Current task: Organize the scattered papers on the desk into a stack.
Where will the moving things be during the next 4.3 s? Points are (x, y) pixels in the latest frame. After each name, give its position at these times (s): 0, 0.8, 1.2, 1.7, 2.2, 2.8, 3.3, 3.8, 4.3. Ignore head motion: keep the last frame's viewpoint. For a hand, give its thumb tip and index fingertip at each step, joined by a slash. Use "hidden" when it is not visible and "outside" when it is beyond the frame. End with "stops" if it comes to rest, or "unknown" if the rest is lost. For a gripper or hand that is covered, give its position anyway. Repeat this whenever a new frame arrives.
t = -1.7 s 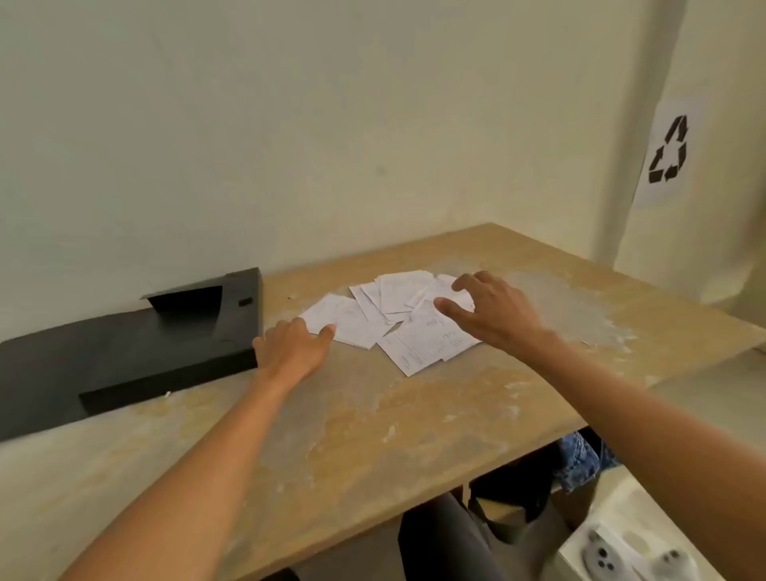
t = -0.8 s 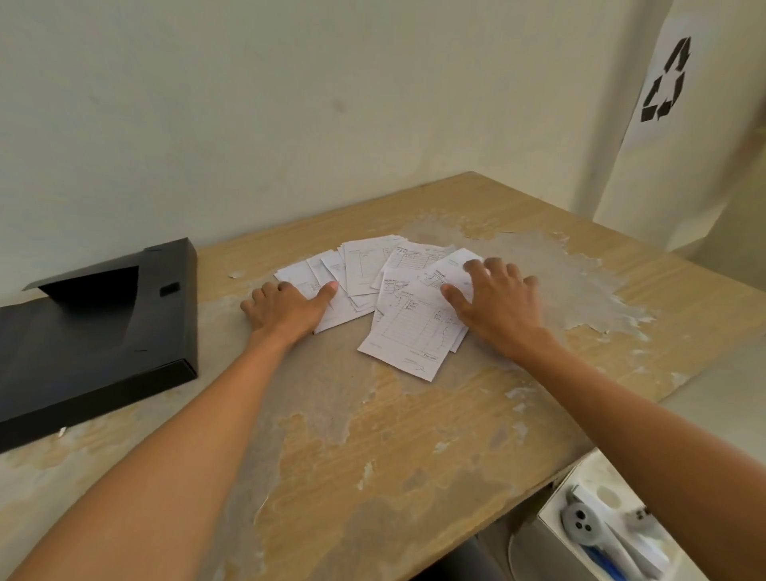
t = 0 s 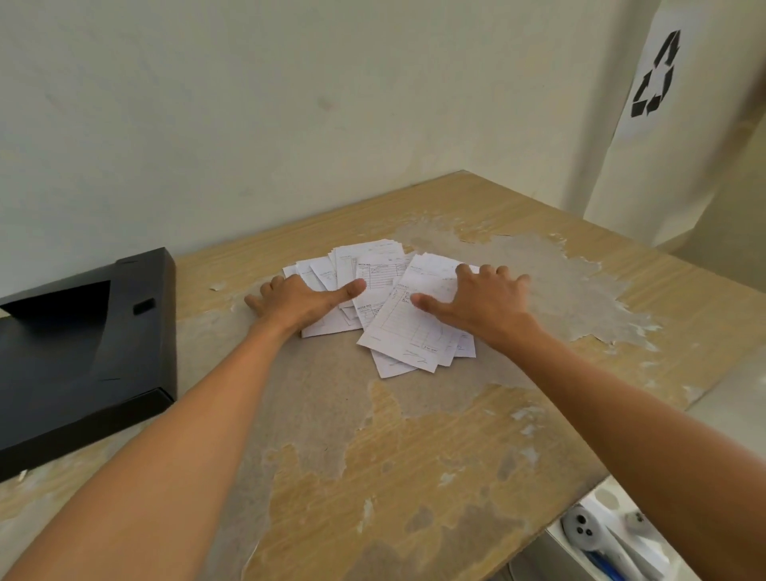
stack of white papers: (383, 302) (386, 299) (390, 291) (386, 289) (379, 290) (381, 286) (382, 269) (388, 269) (392, 267)
left hand: (363, 285)/(303, 295) (374, 290)/(323, 283) (373, 267)/(337, 275) (362, 272)/(288, 262) (360, 279)/(292, 265) (372, 270)/(352, 265) (370, 270)/(366, 254) (367, 254)/(369, 244) (368, 236)/(380, 234)
right hand: (418, 297)/(467, 273) (415, 279)/(463, 264) (418, 271)/(466, 256) (416, 281)/(477, 275) (403, 281)/(441, 260) (401, 279)/(438, 251) (401, 265)/(463, 240) (410, 270)/(419, 263) (408, 266)/(404, 258)

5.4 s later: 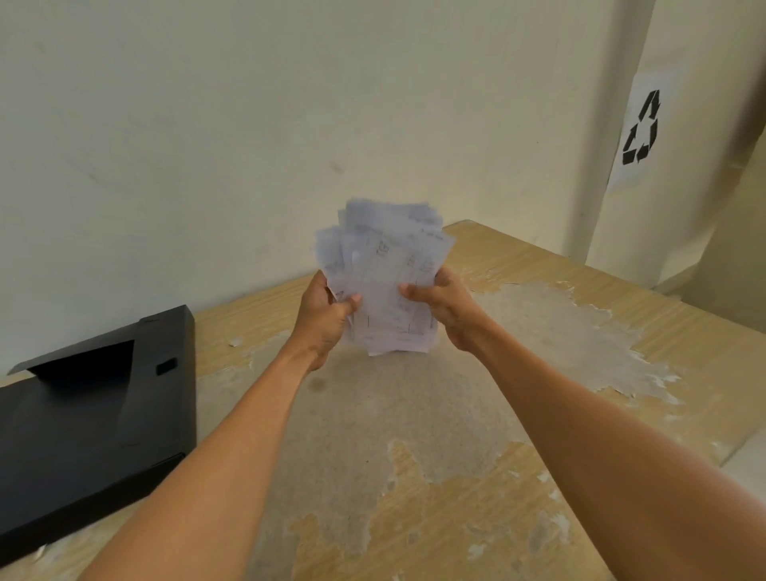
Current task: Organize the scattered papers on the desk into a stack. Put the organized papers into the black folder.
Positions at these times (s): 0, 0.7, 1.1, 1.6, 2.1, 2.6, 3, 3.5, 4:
stack of white papers: (384, 276) (381, 292) (383, 295) (379, 297) (383, 301) (382, 303) (379, 298) (373, 302) (366, 296)
left hand: (359, 296)/(355, 270) (366, 313)/(354, 283) (367, 303)/(345, 279) (362, 289)/(316, 240) (373, 280)/(348, 239) (355, 274)/(357, 246) (354, 278)/(347, 260) (364, 278)/(354, 277) (339, 294)/(337, 281)
right hand: (400, 290)/(398, 268) (396, 294)/(398, 273) (396, 290)/(402, 272) (401, 280)/(423, 207) (391, 276)/(388, 238) (386, 275)/(387, 226) (388, 284)/(383, 270) (373, 290)/(372, 268) (402, 285)/(404, 273)

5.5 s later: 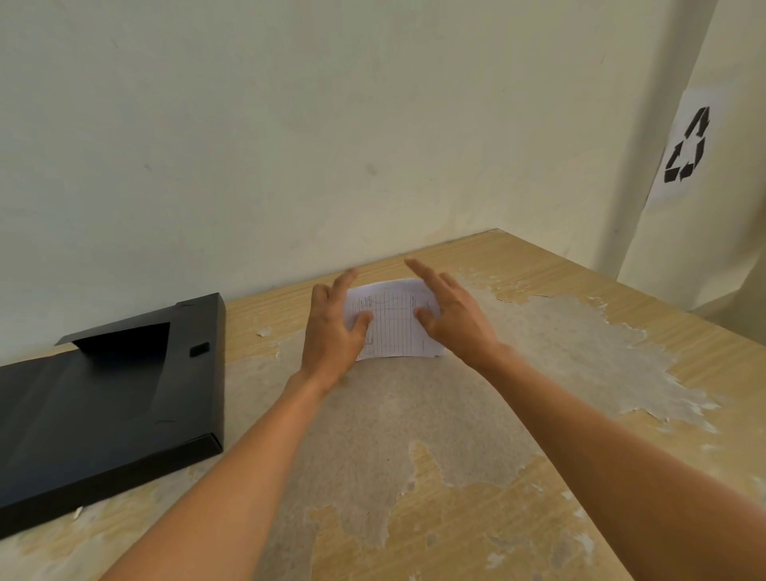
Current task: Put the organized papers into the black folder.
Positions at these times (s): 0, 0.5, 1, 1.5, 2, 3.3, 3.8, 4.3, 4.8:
stack of white papers: (394, 319) (392, 319) (393, 321) (397, 321) (392, 324) (379, 332) (350, 307) (207, 342) (17, 386)
left hand: (371, 310)/(353, 266) (376, 319)/(352, 293) (375, 319)/(354, 295) (371, 324)/(356, 301) (364, 331)/(352, 305) (358, 337)/(346, 308) (317, 301)/(297, 297) (172, 324)/(191, 317) outside/(3, 357)
right hand: (418, 305)/(409, 261) (423, 312)/(438, 280) (415, 316)/(425, 297) (422, 319)/(427, 299) (413, 309)/(436, 259) (384, 307)/(387, 292) (377, 288)/(383, 285) (240, 340)/(241, 336) (91, 445)/(160, 359)

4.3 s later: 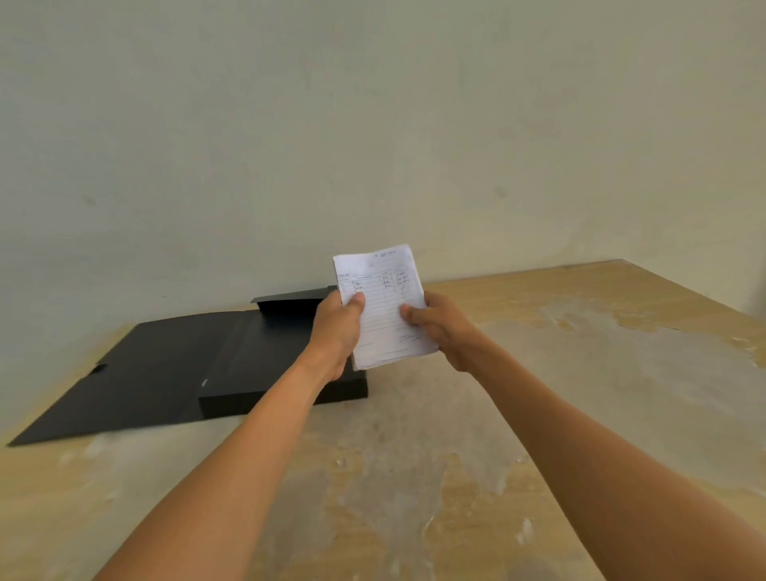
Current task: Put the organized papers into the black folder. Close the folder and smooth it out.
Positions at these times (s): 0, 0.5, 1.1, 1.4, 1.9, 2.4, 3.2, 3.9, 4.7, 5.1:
stack of white papers: (383, 307) (267, 315) (275, 329) (297, 337) (314, 343) (316, 344) (314, 340) (314, 340) (314, 340) hidden
black box folder: (281, 350) (281, 350) (281, 350) (281, 350) (281, 350) (281, 350) (281, 350) (274, 354) (292, 355) (300, 335)
left hand: (358, 291)/(368, 290) (241, 301)/(251, 297) (256, 320)/(262, 321) (283, 331)/(285, 333) (321, 328)/(303, 326) (316, 337)/(304, 327) (150, 391)/(104, 406) (82, 393)/(30, 426) (303, 304)/(298, 276) (355, 370)/(346, 340)
right hand: (400, 312)/(397, 311) (306, 361)/(339, 318) (317, 380)/(335, 345) (317, 381)/(336, 346) (318, 380)/(337, 346) (320, 380)/(337, 347) (317, 381)/(336, 346) (319, 381)/(336, 345) (320, 378)/(357, 336) (331, 383)/(374, 329)

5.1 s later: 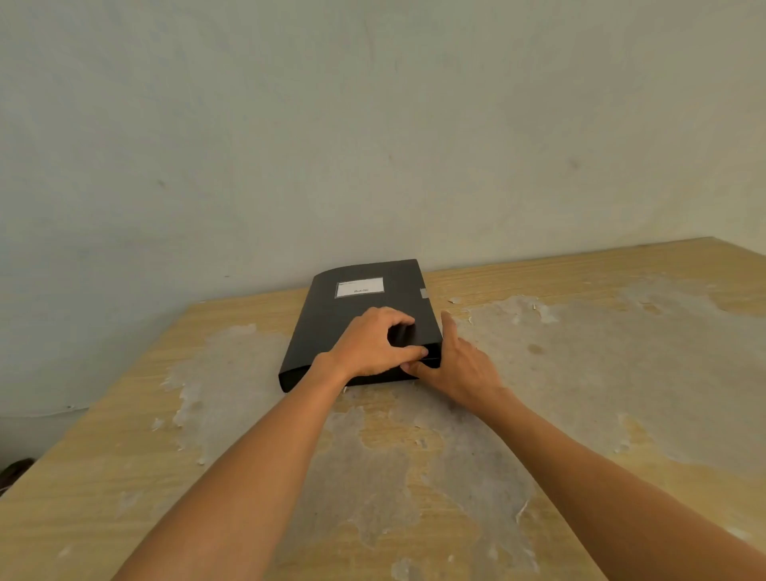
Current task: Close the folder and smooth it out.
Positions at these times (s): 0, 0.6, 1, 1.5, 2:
black box folder: (363, 315) (365, 324) (377, 319) (390, 312) (392, 311)
left hand: (427, 350)/(414, 320) (352, 330)/(315, 318) (367, 324)/(326, 312) (380, 321)/(341, 311) (392, 314)/(348, 305)
right hand: (402, 364)/(442, 310) (400, 365)/(403, 326) (413, 357)/(414, 320) (415, 321)/(431, 303) (413, 310)/(430, 285)

